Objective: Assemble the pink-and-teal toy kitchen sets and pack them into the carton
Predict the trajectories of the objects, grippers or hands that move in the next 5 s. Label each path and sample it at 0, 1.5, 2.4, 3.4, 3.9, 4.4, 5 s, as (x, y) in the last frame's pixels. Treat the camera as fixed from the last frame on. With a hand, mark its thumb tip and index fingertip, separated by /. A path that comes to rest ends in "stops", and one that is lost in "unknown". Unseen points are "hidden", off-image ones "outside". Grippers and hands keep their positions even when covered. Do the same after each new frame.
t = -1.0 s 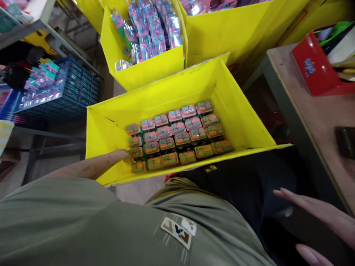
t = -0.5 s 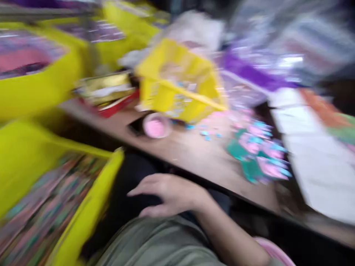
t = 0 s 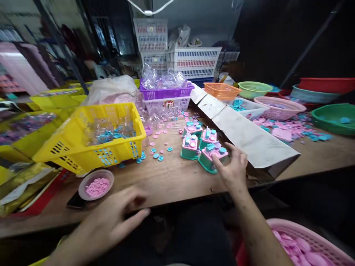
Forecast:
pink-and-teal toy kitchen set: (212, 157) (141, 182) (134, 186) (133, 190) (133, 189) (131, 190) (127, 190)
clear plastic cover: hidden hidden (144, 173) (136, 182) (134, 182) (134, 185) (141, 181)
left hand: (158, 196)/(159, 180) (151, 204)/(140, 165) (151, 203)/(142, 167) (152, 203)/(143, 168) (152, 201)/(144, 170) (150, 202)/(144, 173) (152, 202)/(143, 169)
right hand: (206, 155)/(217, 143) (153, 149)/(154, 151) (130, 166)/(143, 165) (133, 178)/(129, 171) (133, 180)/(128, 173) (128, 181)/(127, 175) (139, 179)/(139, 162)

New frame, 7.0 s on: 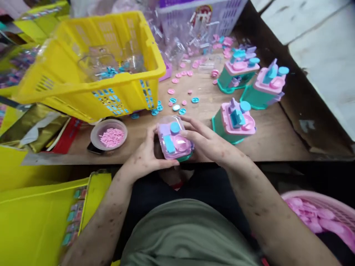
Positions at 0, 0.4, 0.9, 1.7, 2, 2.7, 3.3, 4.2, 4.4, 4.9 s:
pink-and-teal toy kitchen set: (174, 141) (174, 139) (178, 135) (180, 137) (180, 139) (158, 129) (153, 126) stops
pink-and-teal toy kitchen set: (234, 122) (234, 122) (234, 122) (234, 122) (234, 122) (234, 122) (207, 137) (212, 138) (211, 136) (211, 135)
clear plastic cover: (173, 137) (177, 134) (179, 134) (168, 133) (174, 133) (158, 122) (150, 119) stops
clear plastic cover: hidden hidden hidden hidden hidden hidden hidden (220, 72) (212, 103) (218, 120)
left hand: (180, 163)/(164, 126) (159, 133)/(165, 124) (161, 133)/(163, 124) (187, 158)/(164, 121) (187, 158)/(166, 121) (155, 141)/(147, 118) (207, 152)/(194, 117) (214, 157)/(191, 115) (215, 157)/(194, 115) (215, 157)/(197, 118)
right hand: (177, 129)/(174, 115) (173, 127)/(175, 118) (172, 127)/(176, 119) (130, 112)/(148, 119) (141, 115)/(154, 119) (166, 99)/(170, 94) (205, 81)/(206, 81) (217, 62)/(221, 35) (209, 97)/(213, 61) (211, 108)/(212, 105)

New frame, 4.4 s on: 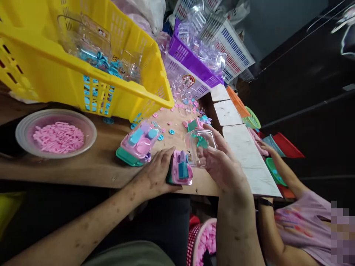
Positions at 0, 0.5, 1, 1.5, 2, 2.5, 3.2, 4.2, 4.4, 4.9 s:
pink-and-teal toy kitchen set: (180, 168) (180, 169) (180, 167) (182, 168) (183, 167) (183, 168) (184, 168) (185, 169) stops
clear plastic cover: (200, 148) (193, 160) (186, 168) (184, 167) (181, 167) (177, 167) (180, 168) (178, 169) (180, 169) (176, 167)
left hand: (179, 188)/(178, 148) (180, 188)/(178, 151) (181, 189)/(179, 150) (180, 187)/(178, 150) (182, 188)/(178, 150) (182, 189)/(178, 150) (181, 189)/(177, 153) (180, 188)/(177, 154) (183, 190)/(178, 156) (190, 192)/(180, 154)
right hand: (205, 146)/(205, 120) (195, 150)/(189, 145) (190, 168)/(180, 148) (188, 154)/(180, 140) (184, 162)/(174, 148) (183, 162)/(175, 148) (183, 165)/(176, 150) (182, 163)/(179, 153) (187, 163)/(183, 153) (183, 163)/(181, 149)

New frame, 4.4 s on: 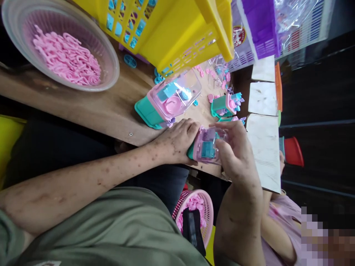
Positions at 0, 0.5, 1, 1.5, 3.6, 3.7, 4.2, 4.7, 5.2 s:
pink-and-teal toy kitchen set: (204, 146) (204, 146) (205, 146) (205, 145) (173, 108) stops
pink-and-teal toy kitchen set: (239, 120) (239, 120) hidden hidden (236, 126) (232, 127) (198, 147) (202, 151) (206, 143)
clear plastic cover: (215, 145) (216, 144) (218, 142) (215, 142) (183, 101) stops
left hand: (194, 164)/(202, 130) (203, 168)/(203, 128) stops
right hand: (214, 140)/(214, 128) (213, 139)/(214, 123) (216, 133)/(211, 120) (213, 130)/(206, 119) (243, 112)/(247, 111) (243, 120)/(244, 122) (254, 132)/(255, 107) (221, 68)/(230, 61) (231, 140)/(237, 118)

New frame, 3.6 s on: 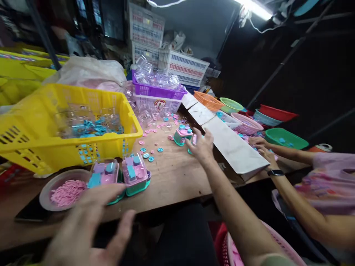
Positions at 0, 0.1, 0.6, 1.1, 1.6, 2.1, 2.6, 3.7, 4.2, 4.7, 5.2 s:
pink-and-teal toy kitchen set: (194, 143) (196, 144) (181, 173) (181, 172) (178, 169) (179, 170) (178, 171) (178, 170) (179, 170) (178, 170) (182, 169)
clear plastic cover: hidden hidden hidden hidden (180, 156) (176, 164) (176, 165) (177, 165) (178, 165) (177, 165) (184, 165)
right hand: (180, 138)/(185, 135) (189, 140)/(194, 138) (180, 150)/(170, 140) (160, 124)/(163, 117) (174, 164)/(170, 149) (167, 165)/(168, 156) (169, 165)/(166, 155) (169, 165)/(168, 156) (174, 161)/(171, 157) (172, 162)/(168, 157) (168, 152)/(168, 151)

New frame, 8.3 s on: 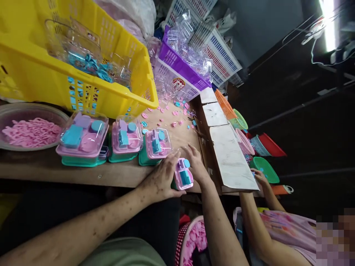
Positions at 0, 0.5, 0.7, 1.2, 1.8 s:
clear plastic cover: (184, 154) (200, 167) (195, 174) (187, 171) (189, 170)
right hand: (182, 157)/(183, 149) (196, 164)/(193, 153) (188, 168)/(183, 157) (185, 163)/(177, 156) (183, 164)/(178, 157)

